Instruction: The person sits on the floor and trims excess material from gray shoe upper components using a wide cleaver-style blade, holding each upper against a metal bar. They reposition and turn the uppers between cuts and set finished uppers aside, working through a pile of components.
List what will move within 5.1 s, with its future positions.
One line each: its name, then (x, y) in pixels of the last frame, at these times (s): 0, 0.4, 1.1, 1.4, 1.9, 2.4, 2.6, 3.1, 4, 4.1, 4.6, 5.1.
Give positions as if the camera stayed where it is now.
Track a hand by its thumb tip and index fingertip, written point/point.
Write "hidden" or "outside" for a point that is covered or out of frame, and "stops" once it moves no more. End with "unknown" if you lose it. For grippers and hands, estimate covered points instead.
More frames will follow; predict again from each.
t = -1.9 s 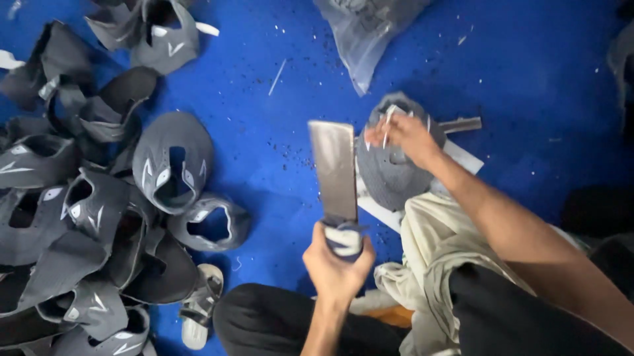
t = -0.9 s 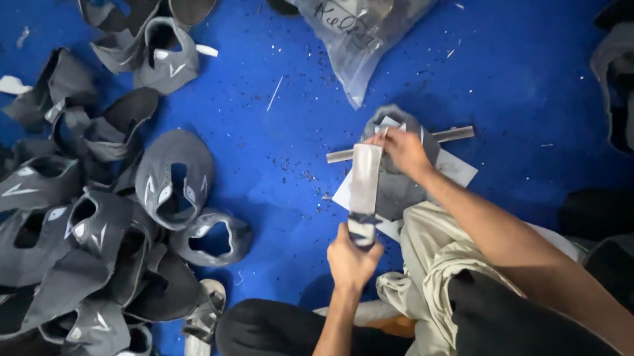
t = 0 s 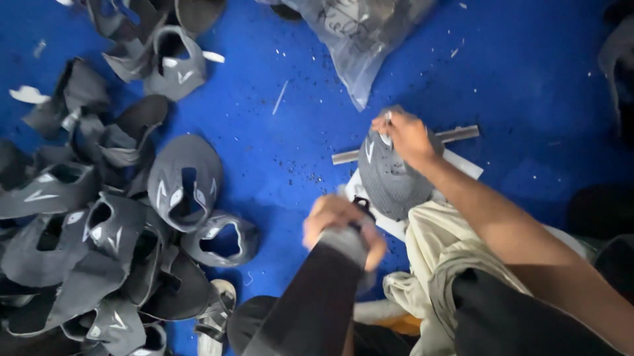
flat metal blade with taped handle: (312, 292) (358, 252) (366, 248) stops
small metal hole punch: (387, 121) (470, 95) (612, 102) (584, 94) (488, 149) (440, 138) hidden hidden hidden hidden hidden hidden
gray shoe upper with white markings: (618, 74) (618, 74) (618, 74) outside (424, 137) (398, 144) (405, 143) (399, 174) (426, 152) (423, 143) (424, 139) (426, 138)
left hand: (371, 224)/(343, 216) (361, 290)/(337, 281) (305, 193)/(309, 191) (409, 222)/(406, 209) (426, 181)/(394, 146) (383, 146)/(381, 136) (430, 180)/(421, 160) (434, 161)/(419, 133) (402, 168)/(400, 157) (402, 163)/(400, 162) (405, 165)/(406, 158) (409, 161)/(408, 154)
right hand: (384, 125)/(379, 124) (461, 96)/(452, 96) (593, 98)/(629, 79) (570, 93)/(620, 71) (484, 135)/(484, 142) (423, 136)/(429, 123) (436, 144)/(440, 136) (437, 236)/(442, 242) (425, 153)/(415, 132) (427, 146)/(421, 125) (419, 141)/(412, 118) (421, 136)/(409, 120)

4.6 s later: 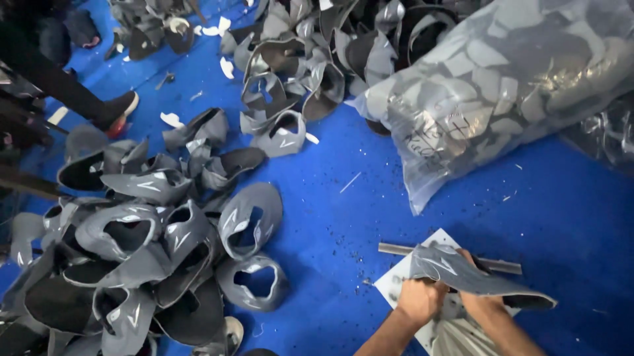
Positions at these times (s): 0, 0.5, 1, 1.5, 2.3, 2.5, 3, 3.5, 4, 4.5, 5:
gray shoe upper with white markings: (464, 275) (465, 275) (461, 266) (470, 260) (469, 263) (469, 268) (466, 266) (468, 268) (475, 273) (478, 276) (476, 287)
left hand: (443, 288)/(444, 282) (446, 287)/(446, 280) (440, 280)/(439, 263) (440, 294)/(440, 270) (445, 287)/(440, 279) (445, 294)/(440, 276) (442, 296)/(445, 271) (451, 301)/(451, 271) (464, 305)/(463, 278) (456, 310)/(461, 282) (548, 339)/(563, 328)
right hand: (459, 274)/(456, 250) (462, 269)/(453, 251) (454, 255)/(458, 247) (458, 267)/(456, 255) (451, 265)/(449, 255) (452, 269)/(446, 253) (463, 286)/(461, 264) (466, 293)/(460, 266) (474, 306)/(471, 284) (479, 315)/(470, 283) (485, 328)/(472, 301)

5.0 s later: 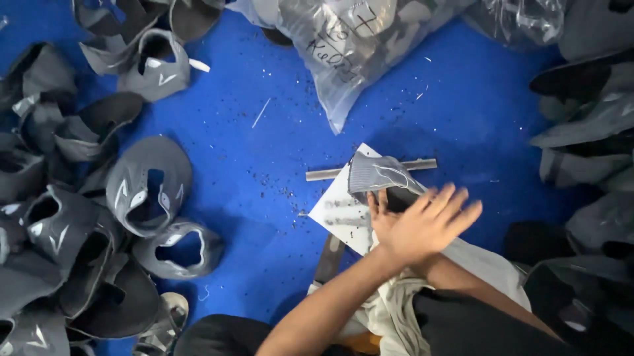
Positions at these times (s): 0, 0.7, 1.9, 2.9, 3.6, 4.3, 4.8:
flat metal blade with taped handle: (328, 265) (328, 265) (328, 265) (328, 265) (335, 273) (407, 173) (420, 123)
small metal hole punch: hidden hidden (396, 164) hidden (378, 163) (377, 157) (377, 153)
gray shoe upper with white markings: (388, 180) (370, 177) (373, 182) (372, 183) (375, 174) stops
left hand: (446, 216)/(456, 204) (349, 173)/(347, 166) (353, 226)/(368, 203) (374, 245)/(370, 220) (334, 328)/(313, 305) (366, 247)/(351, 237) (360, 254)/(340, 244)
right hand: (400, 213)/(387, 193) (386, 166)/(392, 145) (414, 191)/(392, 167) (380, 154)/(384, 132) (373, 165)/(371, 166) (380, 180)/(369, 176) (374, 161)/(368, 162)

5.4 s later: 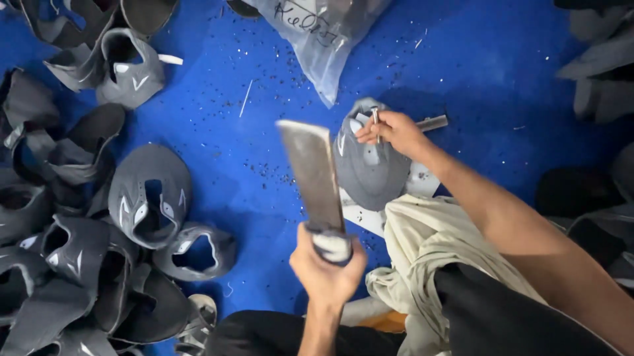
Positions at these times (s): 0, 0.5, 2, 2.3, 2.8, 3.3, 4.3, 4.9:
flat metal blade with taped handle: (316, 188) (325, 183) (283, 231) (332, 226) (293, 310) (278, 269) (295, 181) (341, 264)
small metal hole punch: (376, 124) (384, 107) (358, 139) (356, 157) (356, 140) (357, 124) (361, 104) (436, 96)
left hand: (355, 236)/(334, 229) (361, 229)/(340, 221) (342, 269)/(320, 266) (351, 239)/(334, 231) (347, 238)/(329, 235) (351, 233)/(321, 224) (343, 229)/(319, 221) (347, 280)/(321, 273)
right hand: (375, 121)/(368, 127) (377, 116)/(372, 119) (354, 141)/(349, 145) (357, 157)/(348, 157) (354, 146)/(348, 146) (354, 132)/(350, 136) (356, 102)/(354, 108) (427, 94)/(419, 91)

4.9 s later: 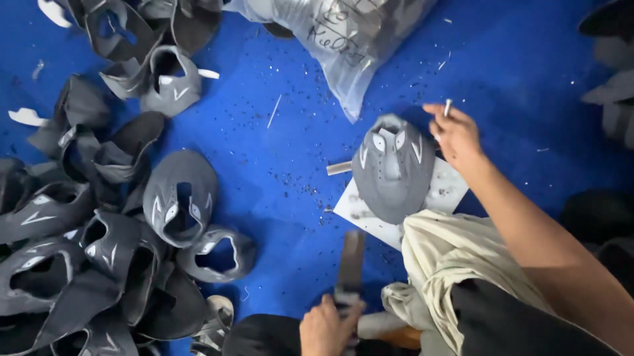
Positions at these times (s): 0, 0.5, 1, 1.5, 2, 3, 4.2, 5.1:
flat metal blade with taped handle: (350, 275) (358, 279) (358, 279) (358, 279) (358, 279) (354, 277) (311, 321) (366, 197)
small metal hole punch: (446, 112) (479, 103) (591, 70) (419, 168) (407, 165) (389, 159) (389, 157) hidden
gray shoe upper with white markings: (392, 169) (252, 132) hidden hidden hidden hidden hidden hidden
gray shoe upper with white markings: (611, 89) (611, 89) (542, 49) (385, 188) (387, 169) (381, 169) stops
left hand: (356, 292)/(331, 284) (272, 182)/(275, 180) (354, 216)/(335, 199) (358, 171)/(342, 149) (359, 208)/(377, 188) (371, 318)/(341, 288) (381, 261)/(354, 257) (380, 242)/(358, 228)
right hand: (437, 110)/(429, 107) (470, 113)/(469, 96) (584, 73)/(597, 66) (405, 184)/(405, 166) (431, 174)/(401, 156) (385, 160)/(381, 162) (386, 163)/(379, 162) (396, 151)/(386, 148)

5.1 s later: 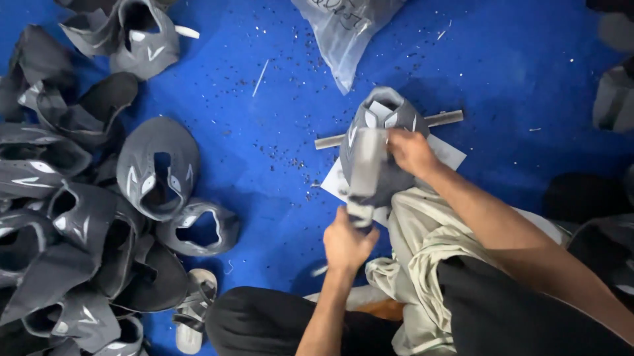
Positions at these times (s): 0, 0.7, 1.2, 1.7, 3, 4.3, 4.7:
flat metal blade with taped handle: (366, 176) (328, 188) (336, 218) (310, 270) (330, 242) (345, 266) (233, 197)
small metal hole punch: hidden (395, 118) (400, 103) (388, 118) (389, 144) (383, 176) (381, 165)
left hand: (374, 223)/(352, 208) (367, 235)/(345, 216) (363, 258)/(347, 249) (368, 222)/(350, 223) (343, 278)/(326, 268) (358, 302)/(323, 267) (249, 174)/(247, 174)
right hand: (394, 129)/(384, 125) (389, 121)/(384, 124) (394, 101)/(387, 105) (384, 125)/(374, 119) (392, 134)/(382, 136) (380, 178)/(378, 183) (379, 171)/(376, 178)

